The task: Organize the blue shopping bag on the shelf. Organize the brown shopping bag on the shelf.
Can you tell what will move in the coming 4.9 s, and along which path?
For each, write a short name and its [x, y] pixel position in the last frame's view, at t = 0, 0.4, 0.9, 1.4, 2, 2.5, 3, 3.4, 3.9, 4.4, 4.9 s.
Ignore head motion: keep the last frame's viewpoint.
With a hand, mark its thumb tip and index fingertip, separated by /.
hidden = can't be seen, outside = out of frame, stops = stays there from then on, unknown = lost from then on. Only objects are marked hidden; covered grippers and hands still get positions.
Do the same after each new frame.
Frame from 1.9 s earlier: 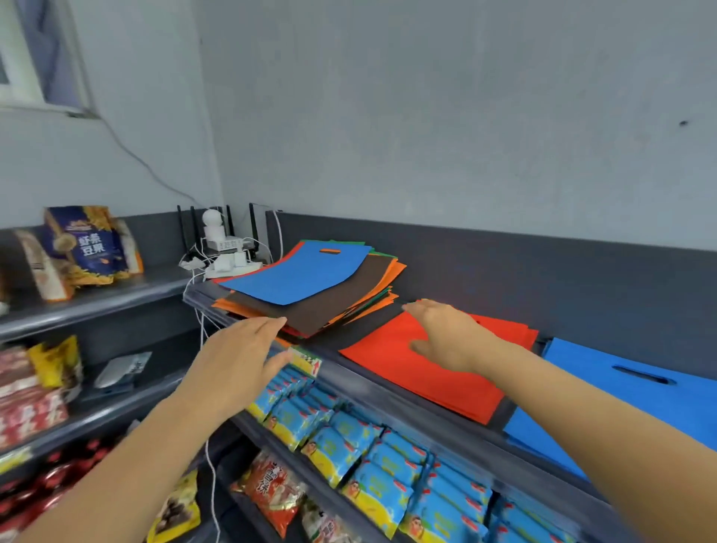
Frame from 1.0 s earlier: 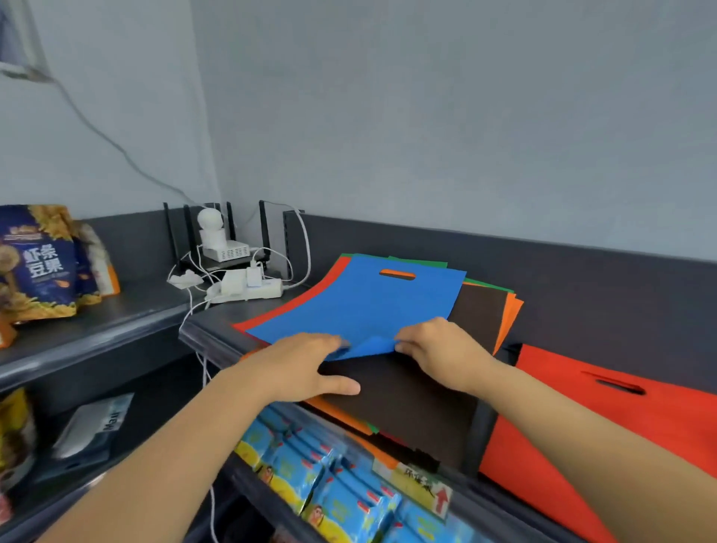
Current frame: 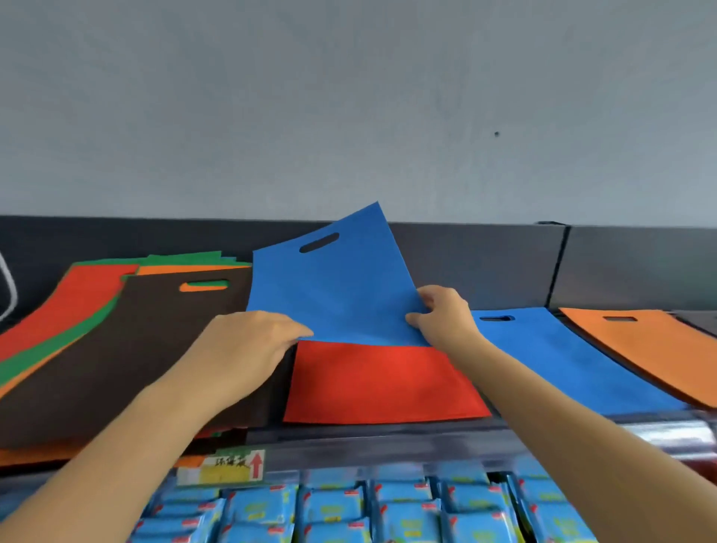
blue shopping bag: [334, 286] [493, 316] [505, 347] stops
brown shopping bag: [123, 353] [123, 353] [123, 353] [123, 353] [190, 329] [203, 325] [215, 315] [369, 301] [574, 319] [695, 318] outside
orange shopping bag: hidden hidden hidden hidden [214, 361] [193, 389] stops
left hand: [298, 327]/[323, 318] [493, 352]/[522, 343] [592, 411]/[550, 409] [364, 350]/[359, 324] [164, 388]/[166, 357] [134, 358]/[81, 391] [180, 372]/[187, 360] [327, 364]/[363, 355] [613, 374]/[659, 363] outside outside
right hand: [412, 315]/[404, 301] [598, 336]/[588, 322] [628, 371]/[601, 343] [407, 340]/[393, 317] [238, 355]/[271, 356] [235, 318]/[238, 324] [274, 352]/[284, 304] [479, 339]/[469, 318] outside outside outside

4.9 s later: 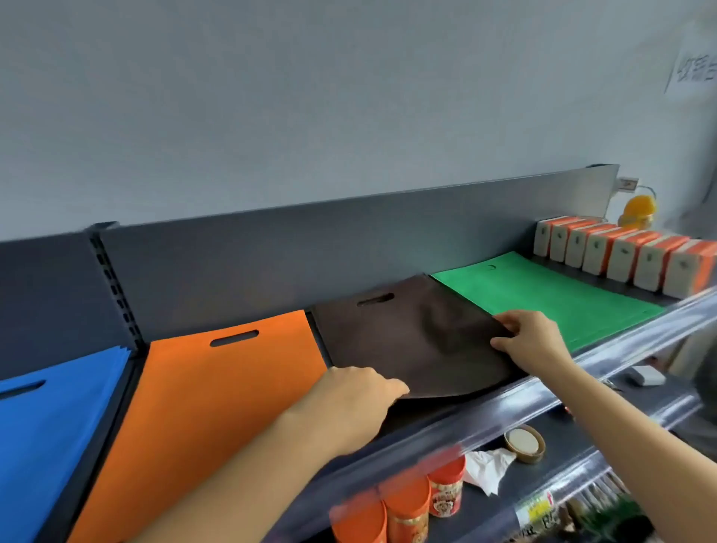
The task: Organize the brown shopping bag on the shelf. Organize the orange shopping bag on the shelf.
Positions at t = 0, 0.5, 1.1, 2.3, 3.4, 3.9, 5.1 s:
brown shopping bag: [409, 338] [389, 329] stops
orange shopping bag: hidden hidden hidden hidden outside outside [233, 380]
left hand: [386, 396]/[402, 385] [403, 385]/[395, 381] outside unknown
right hand: [495, 344]/[493, 320] [454, 335]/[430, 313] [63, 464]/[49, 421] unknown

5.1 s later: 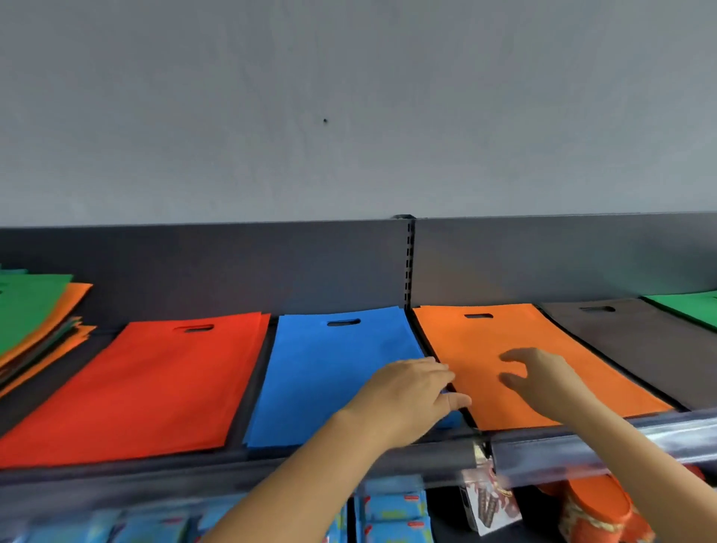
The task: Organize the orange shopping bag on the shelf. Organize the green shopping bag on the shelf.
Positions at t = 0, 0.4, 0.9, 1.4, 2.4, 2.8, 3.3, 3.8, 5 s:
pair of green shopping bags: [25, 308] [25, 308] [25, 308] outside outside outside [111, 308] [346, 327] [628, 316]
left hand: [469, 394]/[447, 374] [98, 392]/[125, 352] outside outside outside outside outside [245, 373]/[237, 310] [609, 297]/[622, 256]
right hand: [499, 372]/[499, 352] [229, 359]/[231, 335] outside outside outside outside [115, 366]/[96, 338] [435, 365]/[431, 366] outside

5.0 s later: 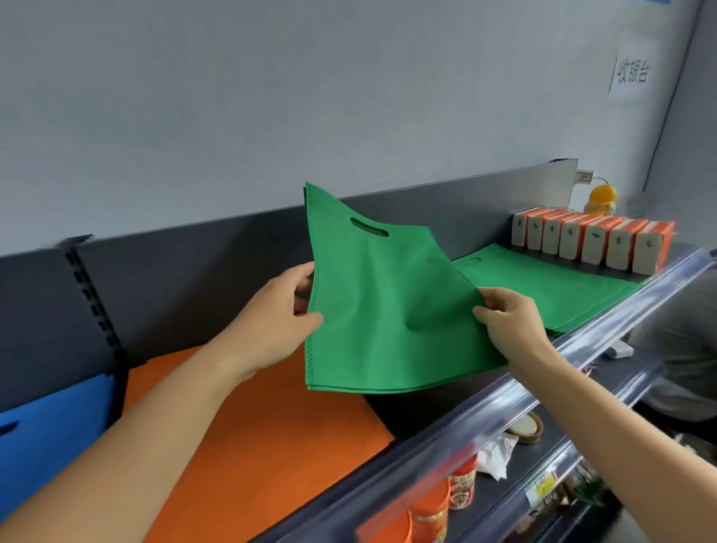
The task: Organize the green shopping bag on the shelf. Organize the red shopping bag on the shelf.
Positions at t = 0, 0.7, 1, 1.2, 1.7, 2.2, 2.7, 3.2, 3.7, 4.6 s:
pair of green shopping bags: [392, 308] [536, 280] [522, 288] stops
left hand: [324, 313]/[333, 257] [524, 297]/[510, 272] [535, 311]/[503, 298] [527, 298]/[501, 287] [375, 352]/[367, 334] unknown
right hand: [478, 310]/[469, 292] [598, 246]/[589, 239] [589, 266]/[577, 253] [556, 263]/[544, 251] [407, 302]/[389, 285] outside unknown

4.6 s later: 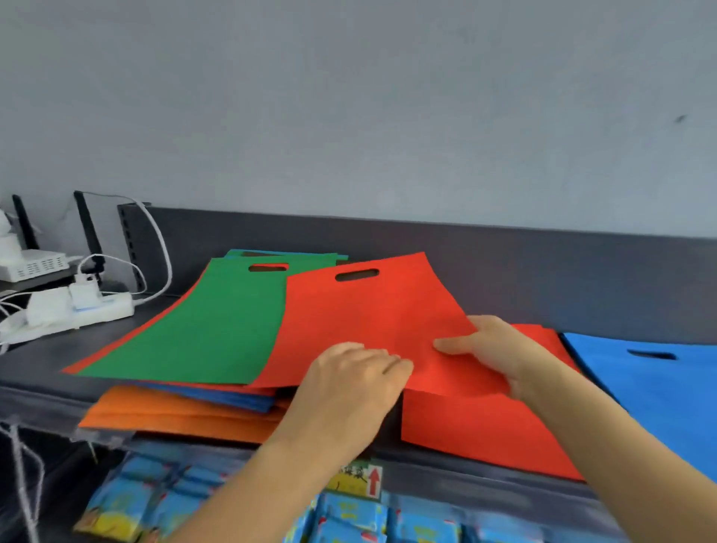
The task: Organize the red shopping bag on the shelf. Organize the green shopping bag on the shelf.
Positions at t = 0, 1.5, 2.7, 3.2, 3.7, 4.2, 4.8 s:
red shopping bag: [370, 325] [516, 408] stops
green shopping bag: [207, 322] [207, 322] [566, 350] outside outside outside outside
left hand: [387, 383]/[400, 374] [240, 371]/[236, 356] [446, 425]/[473, 417] outside outside outside outside
right hand: [433, 351]/[426, 341] [325, 367]/[321, 363] [591, 395]/[592, 373] outside outside outside outside

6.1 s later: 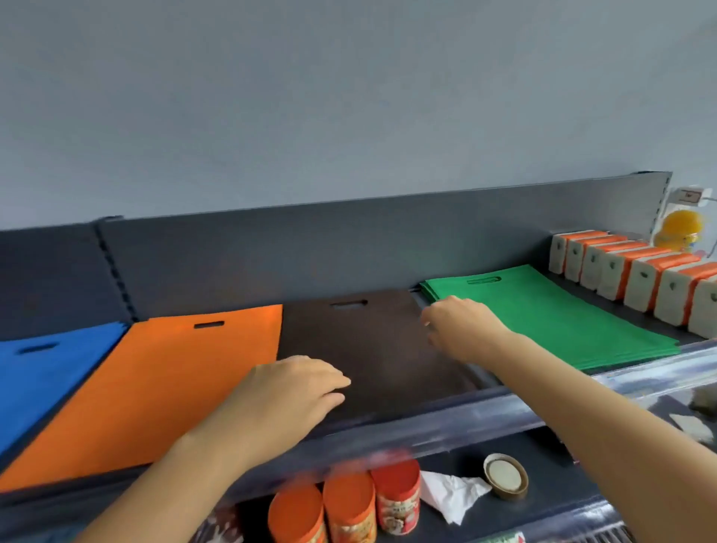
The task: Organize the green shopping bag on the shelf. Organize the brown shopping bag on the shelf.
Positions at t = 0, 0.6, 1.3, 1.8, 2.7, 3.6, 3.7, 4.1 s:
left hand: [347, 387]/[359, 372] outside unknown
right hand: [433, 329]/[426, 321] outside outside outside outside outside outside outside

